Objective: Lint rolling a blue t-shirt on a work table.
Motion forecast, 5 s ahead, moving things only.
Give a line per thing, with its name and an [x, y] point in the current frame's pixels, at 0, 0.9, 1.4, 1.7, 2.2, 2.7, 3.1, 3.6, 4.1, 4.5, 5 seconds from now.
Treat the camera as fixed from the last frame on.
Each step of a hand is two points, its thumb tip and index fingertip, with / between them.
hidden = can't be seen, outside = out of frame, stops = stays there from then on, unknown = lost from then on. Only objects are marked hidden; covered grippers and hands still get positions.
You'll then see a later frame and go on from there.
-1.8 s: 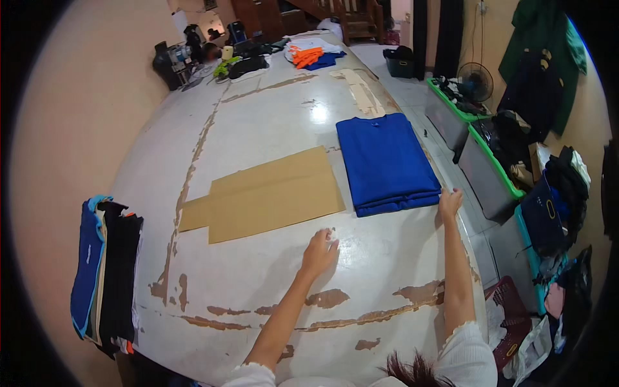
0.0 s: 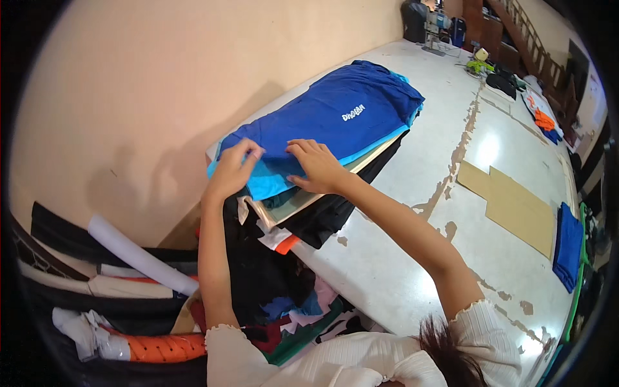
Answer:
blue t-shirt with white logo: [324, 116] [513, 335] [550, 298] [530, 309] [510, 307] [510, 307] [510, 307] [510, 307] [510, 307] [510, 307] [493, 330]
left hand: [254, 156]/[253, 154] [187, 248]/[197, 237] [485, 194]/[485, 187] [451, 284]/[449, 280] [492, 328]/[499, 312] [479, 310]/[480, 291] [500, 273]/[502, 255] [493, 310]/[498, 293] [474, 329]/[478, 310] [453, 316]/[456, 299] [419, 332]/[417, 328]
right hand: [293, 176]/[289, 152] [557, 325]/[561, 322] unknown

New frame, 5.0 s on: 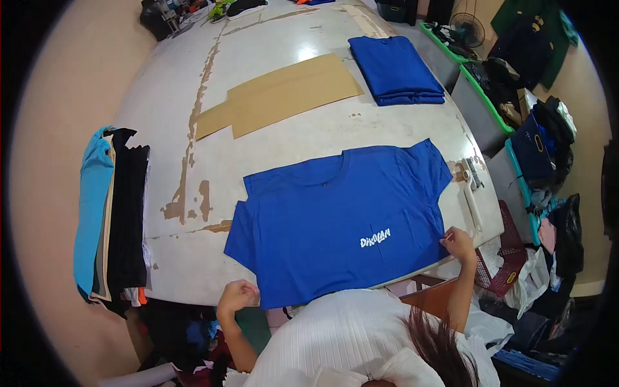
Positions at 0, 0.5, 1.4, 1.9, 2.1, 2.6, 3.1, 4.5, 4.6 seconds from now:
blue t-shirt with white logo: [340, 227] [334, 227] [339, 225] [339, 234] [398, 209] [266, 183] [259, 222] [228, 286] [229, 288]
left hand: [254, 285]/[253, 283] [265, 192]/[262, 185] [298, 282]/[278, 232] [295, 276]/[293, 269] [352, 291]/[339, 250] [179, 270]/[146, 246] [215, 293]/[220, 284] [119, 340]/[98, 315] [120, 347]/[99, 315]
right hand: [440, 237]/[445, 233] [373, 158]/[376, 148] [404, 252]/[401, 198] [410, 238]/[403, 223] [457, 139]/[447, 121] [190, 67]/[182, 56] [283, 258]/[290, 256] [341, 262]/[361, 261] [329, 266]/[357, 256]

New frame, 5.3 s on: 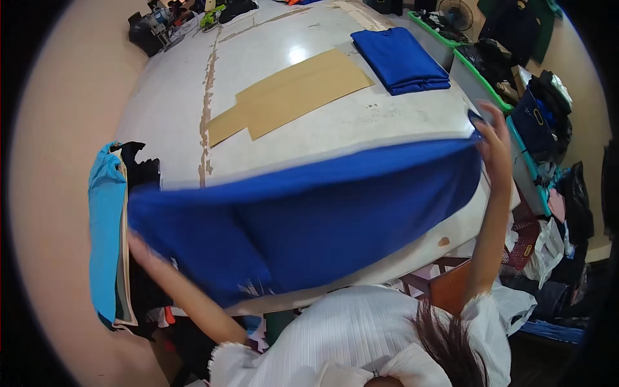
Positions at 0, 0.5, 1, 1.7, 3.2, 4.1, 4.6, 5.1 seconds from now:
blue t-shirt with white logo: [309, 223] [244, 21] [336, 178] [335, 191] [337, 198] stops
white lint brush: [493, 175] [493, 175] [493, 175] [493, 175] [493, 175] [462, 173] [267, 280] [234, 286]
left hand: [122, 222]/[129, 207] [37, 106]/[47, 88] [225, 263]/[228, 261] [270, 307]/[266, 303] [367, 254]/[352, 238] [304, 258]/[293, 251] [247, 281]/[240, 280] [248, 286]/[247, 285]

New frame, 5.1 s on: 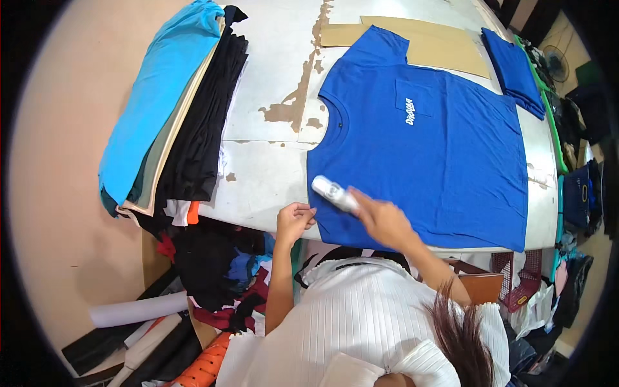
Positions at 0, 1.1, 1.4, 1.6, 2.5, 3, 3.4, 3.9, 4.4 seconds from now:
white lint brush: [346, 200] [365, 166] [376, 182] [366, 197] [514, 234] [516, 231] [472, 230] [436, 236] [484, 224]
left hand: [315, 209]/[311, 209] [315, 173]/[308, 180] [322, 168]/[313, 157] [343, 174]/[329, 154] [340, 170]/[319, 151] [341, 162]/[318, 146] unknown
right hand: [359, 208]/[355, 187] [367, 185]/[371, 174] [368, 195]/[370, 193] [375, 203]/[372, 209] [509, 232]/[503, 231] [515, 233]/[508, 232] [480, 240]/[470, 239] [444, 240]/[432, 238] [491, 240]/[482, 238]

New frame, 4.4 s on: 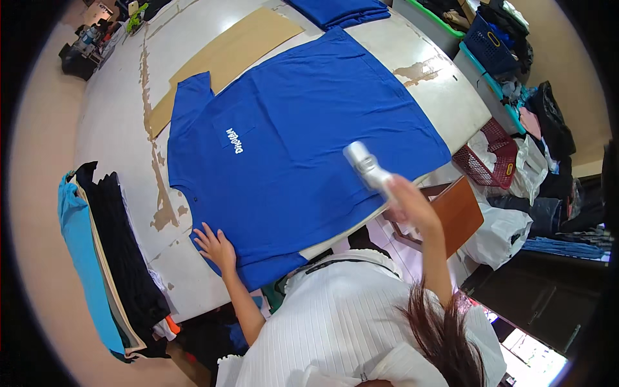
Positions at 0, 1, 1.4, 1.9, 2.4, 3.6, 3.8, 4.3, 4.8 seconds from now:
white lint brush: [375, 176] [369, 144] [279, 223] [355, 207] [437, 194] [404, 109] [412, 106] [378, 98] [398, 67]
left hand: [219, 229]/[203, 222] [217, 244]/[206, 236] stops
right hand: [394, 185]/[388, 185] [367, 150]/[361, 154] [293, 218]/[294, 224] [363, 214]/[359, 217] [441, 199]/[433, 201] [416, 108]/[410, 118] [421, 110]/[413, 119] [385, 101]/[382, 114] [396, 63]/[391, 73]

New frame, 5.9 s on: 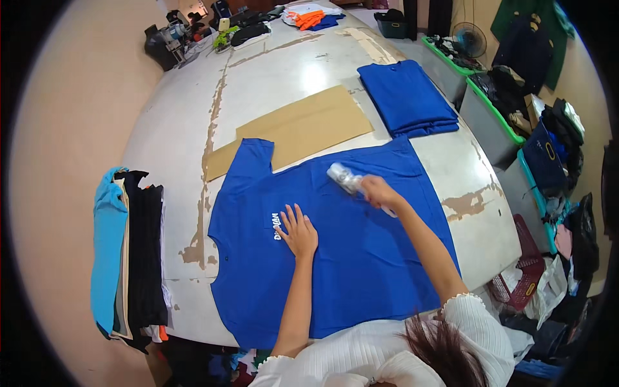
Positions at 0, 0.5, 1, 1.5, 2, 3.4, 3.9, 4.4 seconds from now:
white lint brush: [355, 184] [361, 147] [382, 149] [383, 165] [416, 171] [442, 190] [328, 287] [275, 308]
right hand: [358, 183]/[358, 191] [341, 152]/[342, 159] [376, 149]/[373, 156] [390, 165]/[386, 170] [420, 175]/[413, 178] [444, 187]/[437, 189] [337, 278]/[333, 280] [275, 301]/[276, 298]

